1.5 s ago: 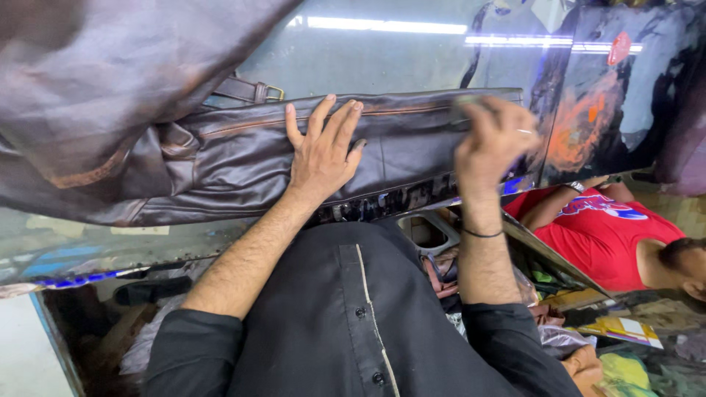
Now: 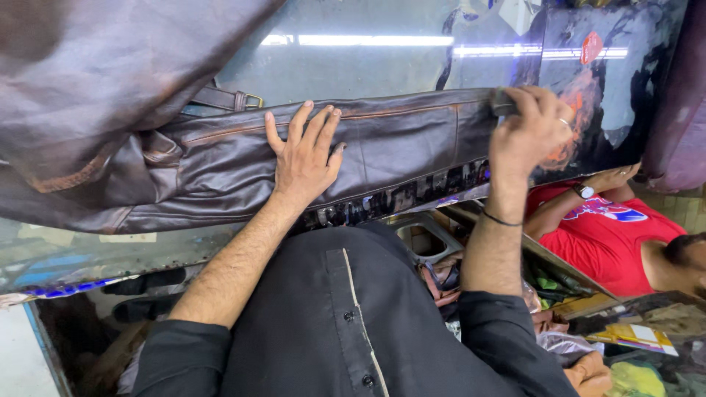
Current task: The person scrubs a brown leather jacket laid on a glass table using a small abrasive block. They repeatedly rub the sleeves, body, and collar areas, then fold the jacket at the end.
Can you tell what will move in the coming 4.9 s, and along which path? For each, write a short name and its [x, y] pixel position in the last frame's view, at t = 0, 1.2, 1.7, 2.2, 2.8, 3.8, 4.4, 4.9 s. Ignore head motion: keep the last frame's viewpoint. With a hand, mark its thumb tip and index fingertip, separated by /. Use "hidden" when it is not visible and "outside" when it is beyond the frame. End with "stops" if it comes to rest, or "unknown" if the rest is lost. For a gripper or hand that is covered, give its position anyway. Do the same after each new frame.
brown leather jacket: [160, 121] [170, 153] [178, 148] [173, 136] [159, 140] [189, 126] [181, 132] [185, 137]
green and orange abrasive block: [502, 103] [486, 117] [551, 118] [454, 110] [393, 111] [527, 78] [478, 71] [515, 147]
left hand: [341, 149]/[335, 114] [437, 179]/[450, 153] [424, 128]/[430, 103] [421, 129]/[425, 88] [347, 126]/[353, 88] [356, 62]/[357, 53] [434, 134]/[441, 94] [429, 132]/[438, 97]
right hand: [512, 118]/[502, 93] [512, 126]/[491, 108] [555, 135]/[561, 110] [460, 113]/[475, 110] [398, 115]/[414, 107] [536, 85]/[550, 71] [477, 69]/[487, 50] [513, 148]/[528, 131]

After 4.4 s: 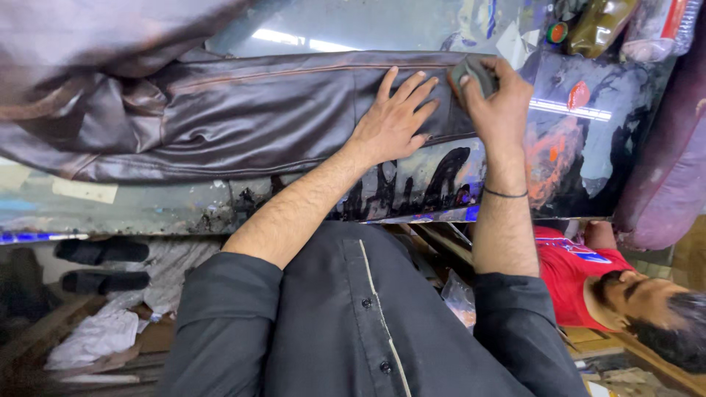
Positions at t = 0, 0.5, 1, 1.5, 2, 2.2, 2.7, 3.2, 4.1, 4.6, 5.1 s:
brown leather jacket: [165, 99] [168, 104] [178, 95] [169, 94] [169, 96] [171, 95] [168, 98] [170, 109] [161, 113] [151, 111] [141, 103]
green and orange abrasive block: [471, 79] [499, 160] [438, 138] [511, 129] [424, 150] [468, 126] [515, 128] [396, 156] [451, 142] [330, 156] [275, 165]
left hand: [423, 139]/[433, 100] [419, 136]/[430, 101] [299, 181]/[306, 149] [293, 177]/[299, 149] [293, 172]/[298, 148] [292, 172]/[297, 148] [289, 172]/[294, 149] [290, 170]/[291, 151] [275, 170]/[275, 152] [216, 190]/[205, 173] [135, 164]/[124, 144]
right hand: [470, 77]/[481, 61] [498, 160]/[513, 145] [453, 153]/[445, 141] [500, 152]/[508, 127] [424, 152]/[443, 144] [470, 127]/[477, 128] [511, 134]/[527, 131] [416, 167]/[402, 148] [456, 150]/[447, 134] [345, 167]/[328, 149] [296, 175]/[284, 159]

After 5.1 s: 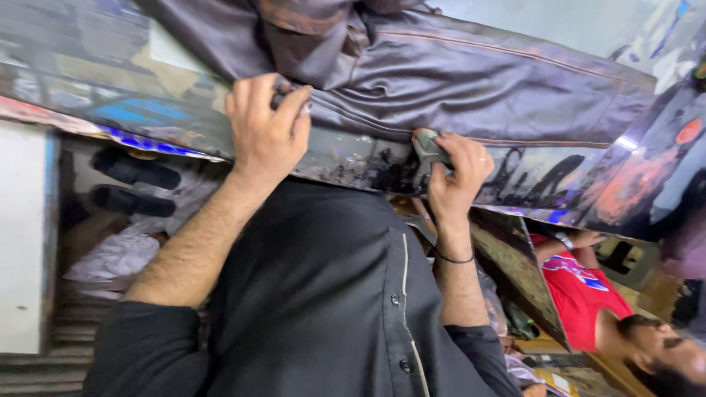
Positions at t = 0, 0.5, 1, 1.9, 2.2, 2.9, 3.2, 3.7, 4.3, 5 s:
brown leather jacket: [342, 50] [313, 43] [268, 28] [278, 53] [285, 55] [285, 56] [284, 47] [284, 31] [283, 26] [294, 35]
green and orange abrasive block: [429, 147] [457, 152] [449, 154] [410, 172] [379, 159] [444, 158] [435, 153] [329, 130] [269, 120] [293, 122]
left hand: [307, 114]/[310, 91] [293, 111]/[303, 75] [314, 150]/[340, 138] [349, 156]/[379, 120] [348, 161]/[378, 121] [348, 158]/[377, 121] [316, 142]/[356, 118] [246, 123]/[252, 83] [245, 124]/[227, 63] [245, 125]/[226, 66]
right hand: [447, 162]/[447, 145] [461, 160]/[477, 142] [454, 158]/[463, 143] [409, 168]/[428, 156] [377, 160]/[394, 148] [448, 154]/[438, 149] [436, 161]/[433, 143] [341, 148]/[336, 120] [274, 134]/[264, 99] [315, 143]/[307, 120]

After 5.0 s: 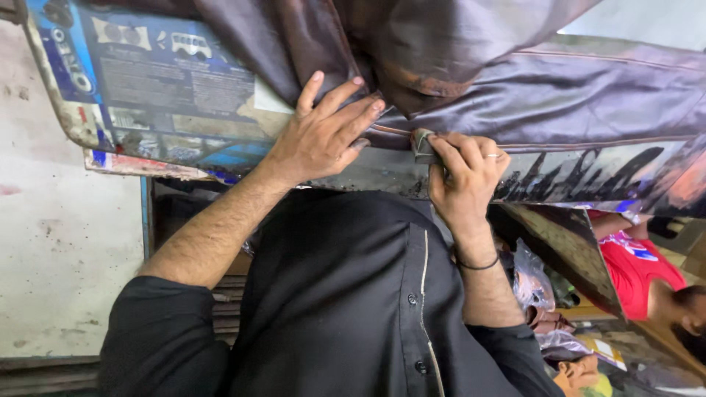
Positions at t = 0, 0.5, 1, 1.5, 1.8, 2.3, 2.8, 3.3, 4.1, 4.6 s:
brown leather jacket: [436, 61] [431, 61] [421, 59] [420, 54] [407, 36] [482, 55] [585, 76] [544, 57] [525, 36] [511, 53]
green and orange abrasive block: [424, 144] [425, 138] [512, 148] [534, 153] [572, 148] [651, 175] [700, 122] outside outside [656, 133]
left hand: [363, 145]/[379, 103] [366, 144]/[385, 103] [367, 148]/[384, 107] [364, 147]/[384, 110] [364, 147]/[377, 118] [446, 194]/[467, 176] [605, 175]/[639, 163] [607, 142]/[652, 101] [579, 141]/[613, 100] [539, 148]/[571, 97]
right hand: [445, 163]/[442, 144] [443, 155]/[440, 136] [522, 161]/[519, 142] [537, 166]/[539, 147] [568, 158]/[574, 137] [648, 179]/[675, 171] [683, 130]/outside [695, 110]/outside outside [646, 140]/[661, 128]

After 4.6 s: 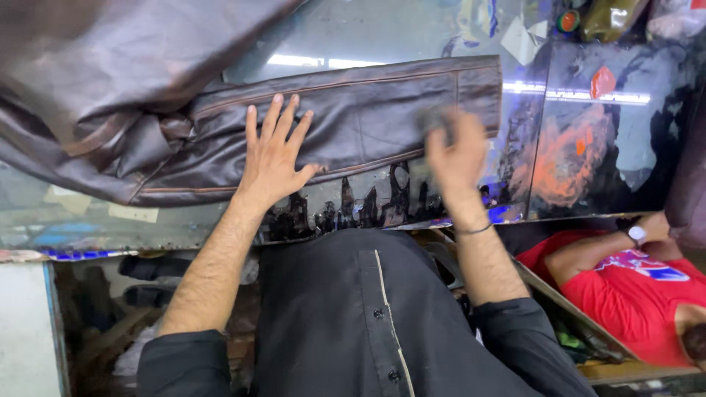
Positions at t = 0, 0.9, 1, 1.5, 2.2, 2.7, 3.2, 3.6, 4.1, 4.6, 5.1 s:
brown leather jacket: [160, 94] [165, 129] [167, 130] [164, 114] [154, 91] [168, 78] [169, 64] [173, 66] [171, 74] [207, 102] [242, 110]
green and orange abrasive block: [437, 124] [388, 165] [455, 142] [309, 153] [305, 157] [355, 142] [332, 125] [255, 146] [357, 141] [295, 172] [254, 188]
left hand: [318, 168]/[308, 115] [269, 123]/[260, 107] [268, 125]/[260, 106] [267, 124]/[264, 103] [222, 147]/[233, 114] [236, 154]/[238, 109] [231, 131]/[240, 102] [223, 129]/[233, 91] [248, 177]/[252, 164] [250, 196]/[244, 154] [257, 203]/[239, 162]
right hand: [432, 133]/[438, 117] [401, 170]/[400, 156] [440, 148]/[451, 135] [336, 155]/[327, 145] [328, 166]/[320, 156] [350, 150]/[365, 136] [322, 138]/[328, 129] [287, 144]/[281, 131] [353, 148]/[360, 136] [305, 182]/[300, 165] [275, 196]/[256, 181]

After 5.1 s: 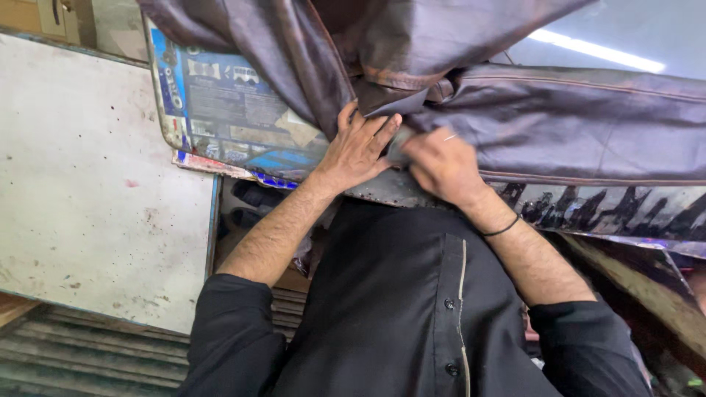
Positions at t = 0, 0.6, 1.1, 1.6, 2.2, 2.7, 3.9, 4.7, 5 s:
brown leather jacket: [408, 55] [418, 59] [423, 58] [413, 61] [410, 58] [390, 59] [359, 27] [383, 16] outside
green and orange abrasive block: [402, 147] [422, 159] [404, 144] [475, 164] [438, 132] [517, 167] outside outside [700, 153]
left hand: [387, 160]/[399, 116] [392, 171]/[393, 122] [390, 184]/[383, 110] [433, 165]/[451, 125] [439, 168]/[432, 122] [455, 175]/[487, 149] [339, 185]/[349, 168] [356, 180]/[367, 161] [362, 177]/[376, 157]
right hand: [420, 159]/[409, 141] [446, 173]/[426, 155] [426, 157]/[411, 139] [498, 177]/[487, 163] [450, 139]/[449, 134] [545, 172]/[535, 173] outside outside [695, 158]/outside

